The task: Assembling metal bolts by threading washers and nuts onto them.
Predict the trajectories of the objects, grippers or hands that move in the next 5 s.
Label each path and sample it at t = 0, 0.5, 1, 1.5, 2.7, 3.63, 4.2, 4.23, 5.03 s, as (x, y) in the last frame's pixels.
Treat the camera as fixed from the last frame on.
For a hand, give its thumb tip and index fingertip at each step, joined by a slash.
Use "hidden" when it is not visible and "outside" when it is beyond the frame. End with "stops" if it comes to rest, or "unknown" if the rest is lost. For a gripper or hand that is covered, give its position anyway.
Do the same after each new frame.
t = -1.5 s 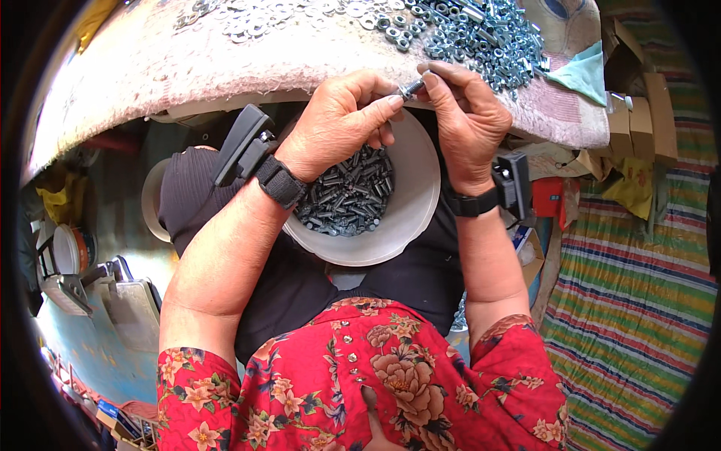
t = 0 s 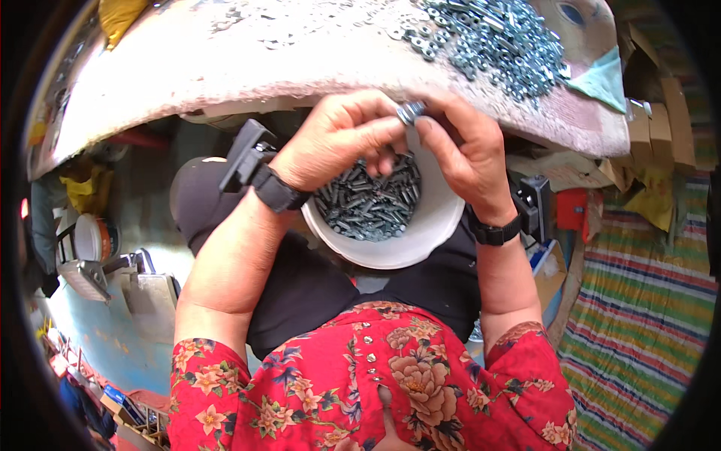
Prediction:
dark steel bolt: hidden hidden hidden hidden outside (387, 93) (343, 259) (344, 264) hidden
shiny metal sleeve: hidden hidden hidden hidden hidden (429, 169) (390, 233) (387, 248) (373, 232)
bunch of flat washers: (310, 20) (310, 20) (310, 20) (354, 14) (331, 18) stops
left hand: (399, 126)/(405, 131) (398, 191)/(400, 179) (256, 10)/(220, 6) (371, 22)/outside outside (379, 80)/(386, 83) (319, 226)/(353, 185) (317, 235)/(351, 185) (327, 181)/(348, 177)
right hand: (426, 127)/(424, 102) (418, 175)/(417, 176) (393, 189)/(391, 191) (388, 199)/(388, 196) (396, 202)/(395, 197) (419, 182)/(430, 159) (400, 238)/(398, 223) (401, 246)/(398, 233) (384, 225)/(379, 223)

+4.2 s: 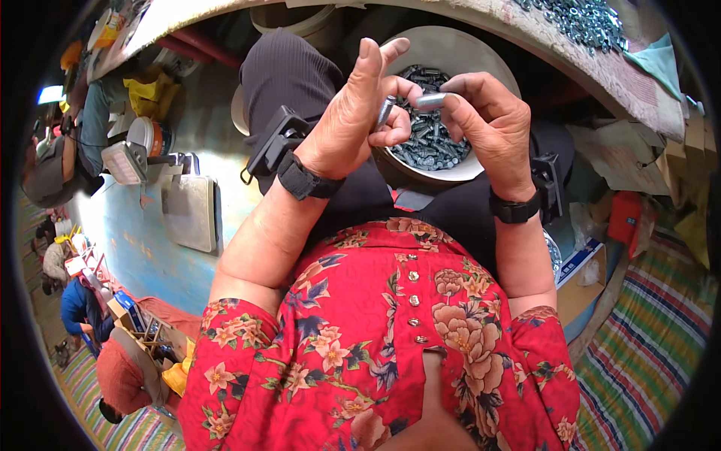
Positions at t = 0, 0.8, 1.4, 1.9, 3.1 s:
dark steel bolt: (385, 110) hidden hidden (389, 14) (387, 10)
shiny metal sleeve: (431, 101) (422, 121) (458, 44) (388, 21) (385, 16)
left hand: (363, 36)/(407, 56) (386, 56)/(406, 63) (441, 50)/(448, 30) (384, 25)/(393, 18) (384, 18)/(394, 15)
right hand: (446, 100)/(444, 89) (435, 114)/(430, 114) (446, 42)/(446, 48) outside outside

